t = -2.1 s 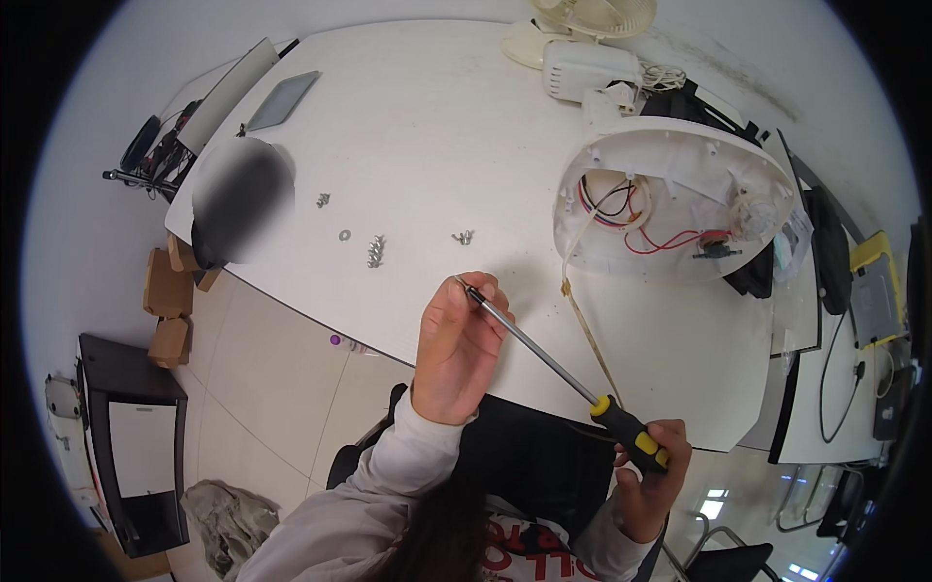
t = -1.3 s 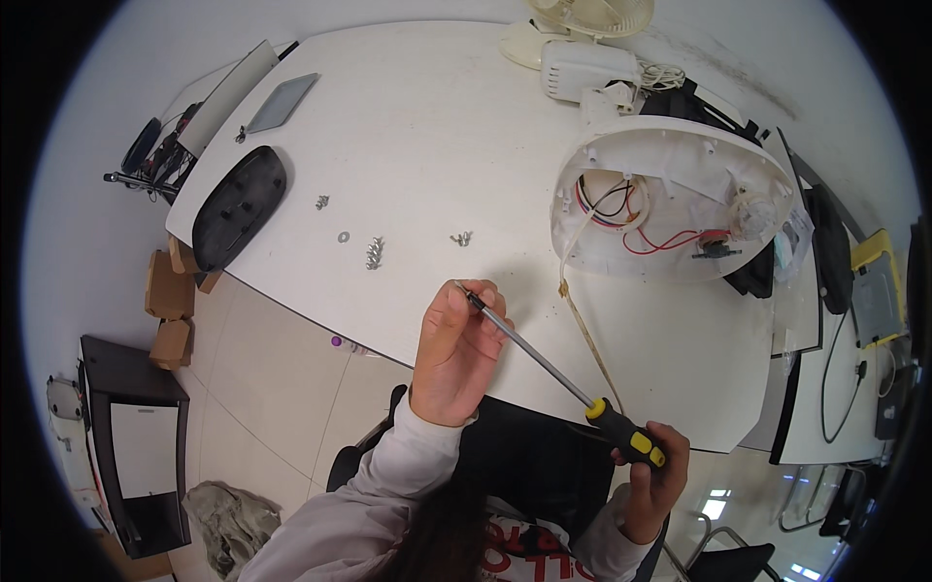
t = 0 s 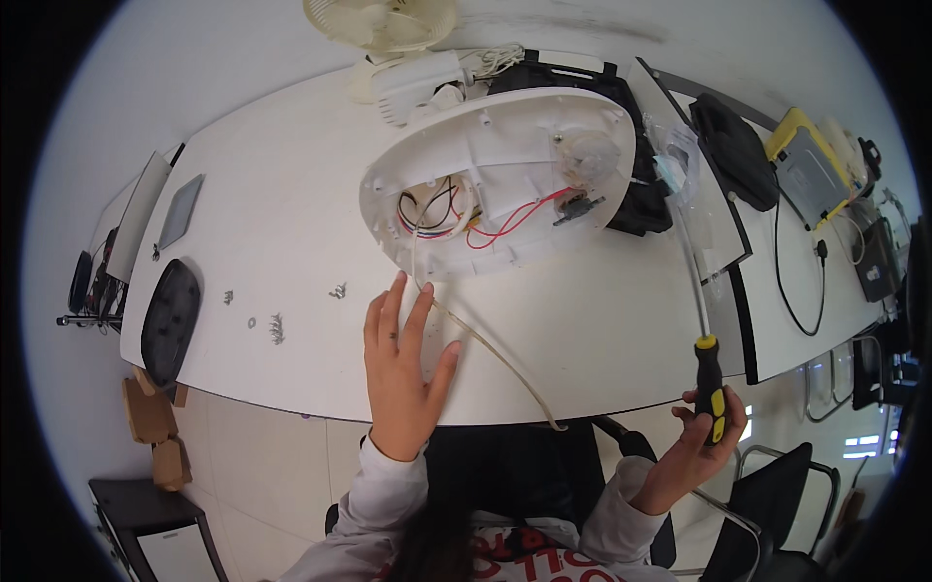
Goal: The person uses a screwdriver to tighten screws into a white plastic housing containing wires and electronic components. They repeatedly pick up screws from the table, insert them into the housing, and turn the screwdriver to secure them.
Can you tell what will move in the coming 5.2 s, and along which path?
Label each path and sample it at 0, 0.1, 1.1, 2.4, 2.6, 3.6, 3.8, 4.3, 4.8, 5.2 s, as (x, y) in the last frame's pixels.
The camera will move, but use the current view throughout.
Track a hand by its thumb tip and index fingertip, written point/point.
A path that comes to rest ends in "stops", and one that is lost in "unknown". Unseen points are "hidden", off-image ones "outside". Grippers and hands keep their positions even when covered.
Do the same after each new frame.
black and yellow screwdriver: (706, 335) (688, 327) (675, 309) (672, 300) (672, 300) (679, 290) (677, 289) (674, 290) (667, 294) (678, 292)
small silver screw: (671, 194) (638, 192) (606, 173) (605, 162) (604, 161) (604, 157) hidden hidden hidden hidden
right hand: (709, 412)/(725, 386) (697, 403)/(719, 383) (688, 394)/(725, 374) (698, 392)/(722, 360) (689, 395)/(728, 371) (711, 381)/(738, 356) (693, 389)/(744, 364) (686, 388)/(738, 363) (669, 396)/(729, 371) (714, 380)/(730, 356)

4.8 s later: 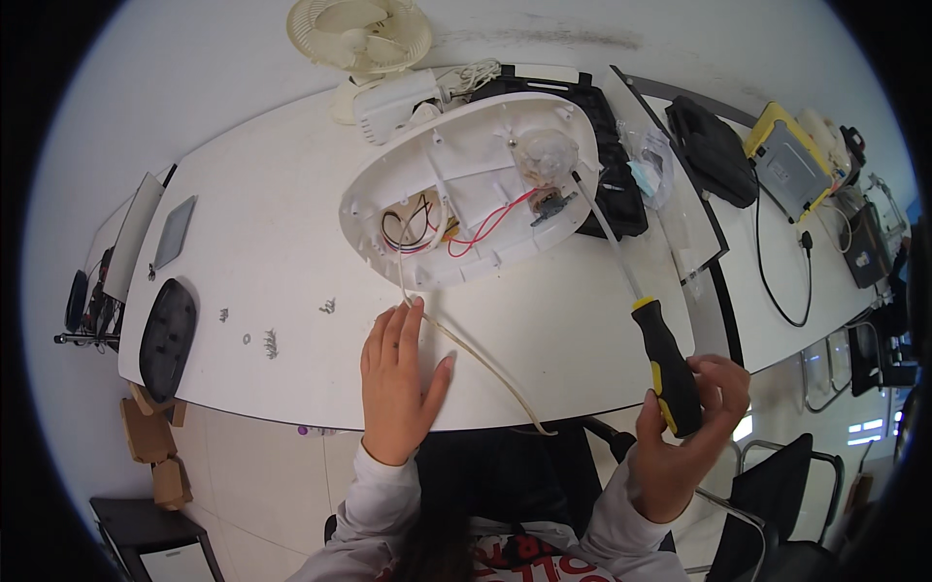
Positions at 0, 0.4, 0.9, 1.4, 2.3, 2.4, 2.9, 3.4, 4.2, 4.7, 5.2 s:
black and yellow screwdriver: (639, 295) (652, 293) (650, 295) (663, 284) (651, 293) (649, 292) (651, 286) (658, 278) (653, 281) (645, 277) (660, 265)
right hand: (648, 394)/(706, 365) (693, 376)/(708, 351) (697, 380)/(717, 349) (698, 375)/(732, 345) (682, 368)/(724, 338) (656, 380)/(727, 347) (678, 385)/(745, 357) (688, 381)/(752, 341) (678, 382)/(739, 348) (682, 391)/(731, 358) (710, 371)/(749, 333)

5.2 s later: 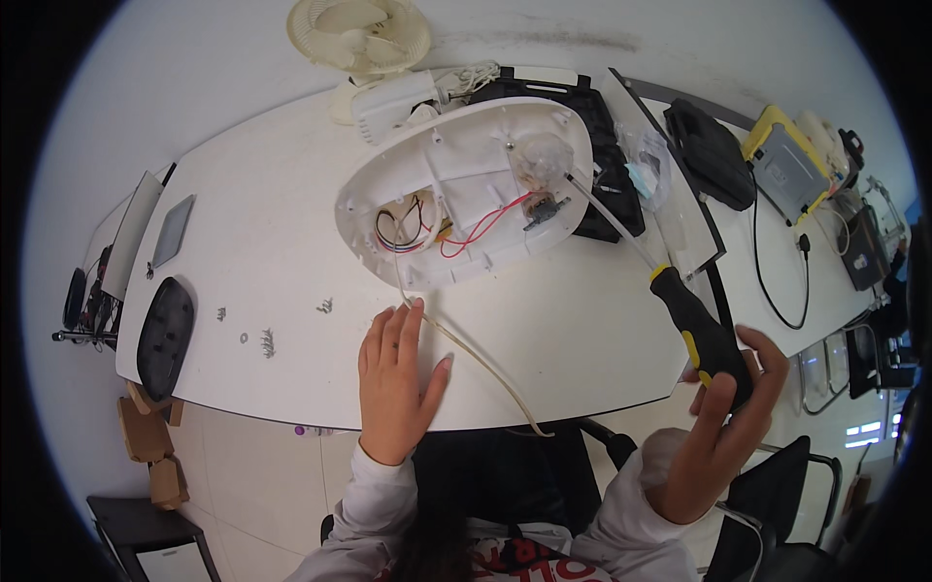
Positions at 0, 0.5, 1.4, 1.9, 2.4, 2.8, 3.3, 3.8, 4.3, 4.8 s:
black and yellow screwdriver: (655, 266) (656, 273) (645, 271) (649, 274) (645, 281) (656, 293) (627, 343) (643, 346) (631, 379) (646, 378)
right hand: (704, 371)/(744, 334) (710, 365)/(741, 324) (681, 380)/(739, 344) (680, 373)/(736, 340) (666, 381)/(715, 364) (681, 388)/(723, 376) (655, 414)/(682, 412) (670, 421)/(701, 419) (702, 449)/(741, 415) (735, 410)/(736, 376)

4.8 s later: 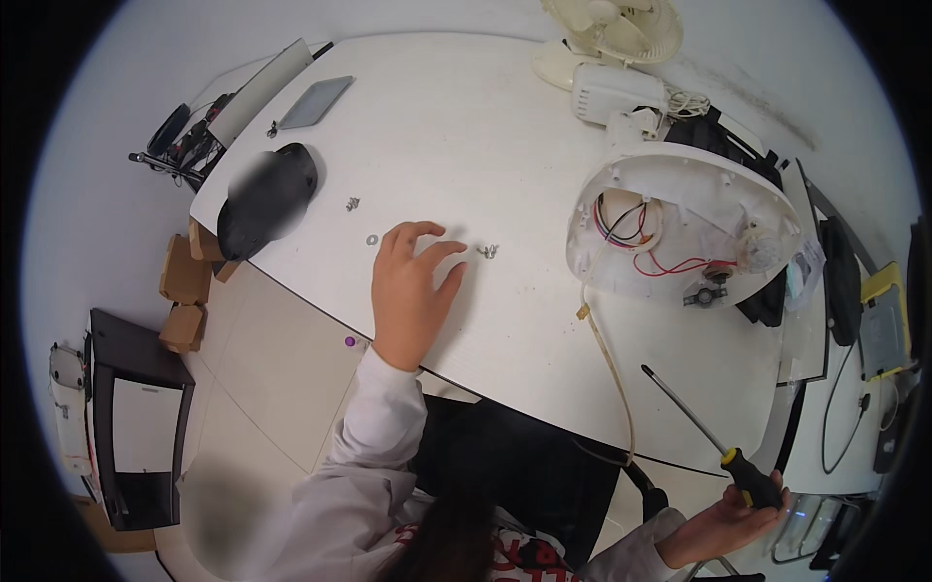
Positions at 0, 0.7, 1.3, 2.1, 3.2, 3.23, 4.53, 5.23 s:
black and yellow screwdriver: (724, 453) (713, 447) (672, 441) (692, 450) (690, 445) (689, 443) (680, 446) (639, 438)
small silver screw: (482, 252) (477, 252) (536, 321) (538, 337) (543, 346) (544, 346) (540, 341) (526, 327)
left hand: (454, 266)/(456, 249) (462, 254)/(466, 248) (527, 325)/(531, 306) (523, 333)/(542, 328) (531, 342)/(540, 338) (529, 342)/(539, 339) (524, 339)/(543, 330) (518, 324)/(524, 318)
right hand: (774, 512)/(784, 485) (769, 502)/(774, 475) (745, 505)/(758, 467) (739, 527)/(760, 486) (744, 506)/(761, 471) (743, 504)/(761, 469) (741, 510)/(759, 471) (687, 513)/(724, 475)

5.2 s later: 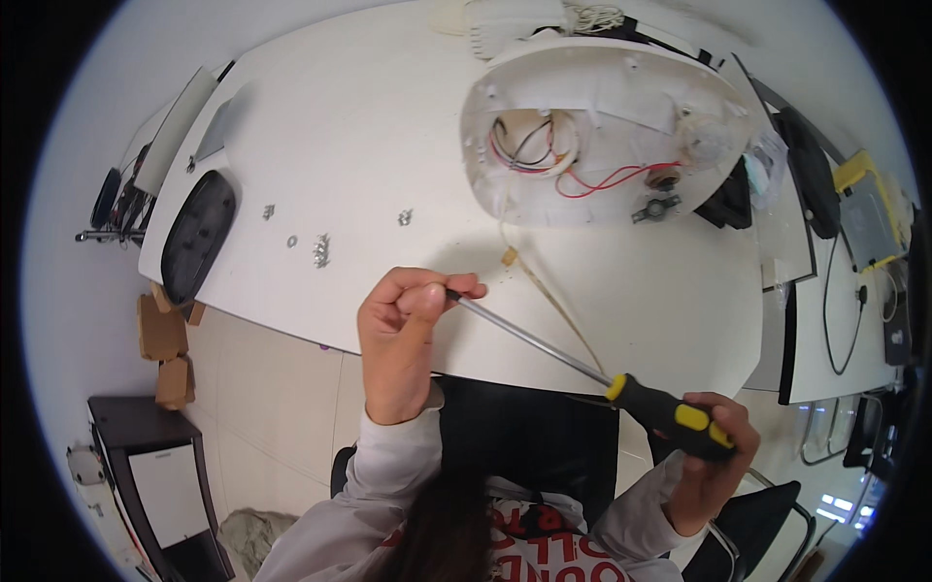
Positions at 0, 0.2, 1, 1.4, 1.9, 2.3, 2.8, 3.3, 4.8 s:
black and yellow screwdriver: (610, 384) (605, 379) (633, 390) (639, 386) (628, 378) (619, 377) (614, 383) (627, 384) (759, 334)
small silver screw: (444, 291) (435, 290) (451, 285) (443, 282) (442, 277) (434, 270) (441, 262) (447, 255) (686, 146)
left hand: (436, 289)/(445, 281) (423, 289)/(434, 277) (421, 290)/(453, 277) (402, 290)/(448, 268) (415, 274)/(443, 260) (412, 278)/(432, 254) (419, 278)/(433, 238) (414, 281)/(440, 243) (669, 139)/(703, 67)
right hand: (684, 461)/(720, 408) (681, 447)/(711, 401) (697, 456)/(711, 411) (700, 447)/(716, 408) (693, 445)/(711, 399) (685, 448)/(704, 401) (675, 458)/(703, 422) (677, 460)/(706, 429) (747, 463)/(794, 450)

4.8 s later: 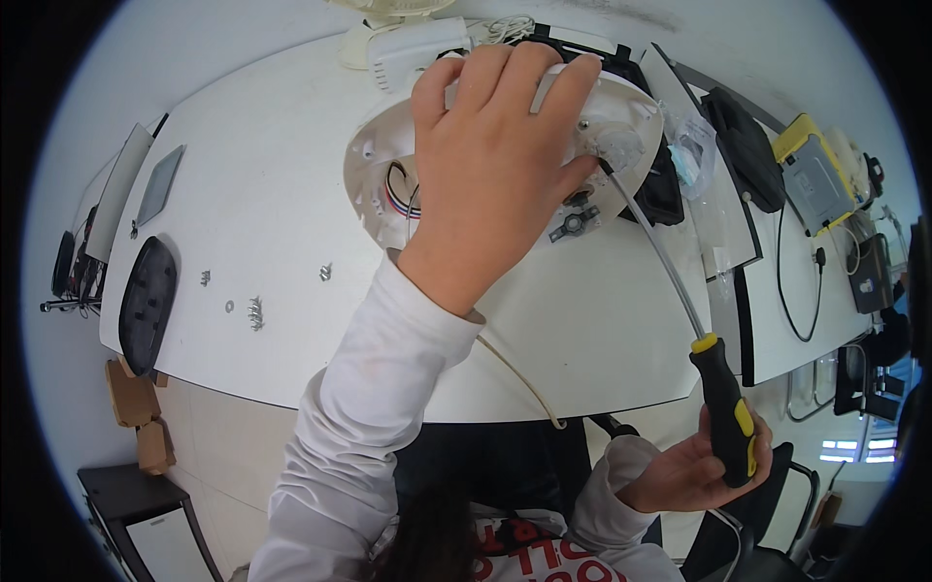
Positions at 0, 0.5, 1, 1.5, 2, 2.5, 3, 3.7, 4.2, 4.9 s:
black and yellow screwdriver: (700, 335) (699, 335) (694, 334) (701, 329) (701, 331) (708, 334) (710, 334) (711, 335) (719, 326) (741, 306)
left hand: (573, 153)/(598, 71) (570, 159)/(598, 71) (569, 159)/(597, 68) (569, 166)/(596, 146) (571, 178)/(594, 161) (572, 174)/(588, 159) (575, 171)/(590, 158) (572, 174)/(595, 157) (567, 173)/(593, 160) (580, 178)/(603, 144)
right hand: (704, 467)/(758, 442) (703, 468)/(757, 445) (702, 467)/(755, 439) (737, 450)/(764, 415) (741, 448)/(762, 408) (742, 449)/(765, 416) (746, 442)/(768, 410) (747, 441)/(768, 411) (762, 427)/(782, 391) (785, 388)/(813, 367)

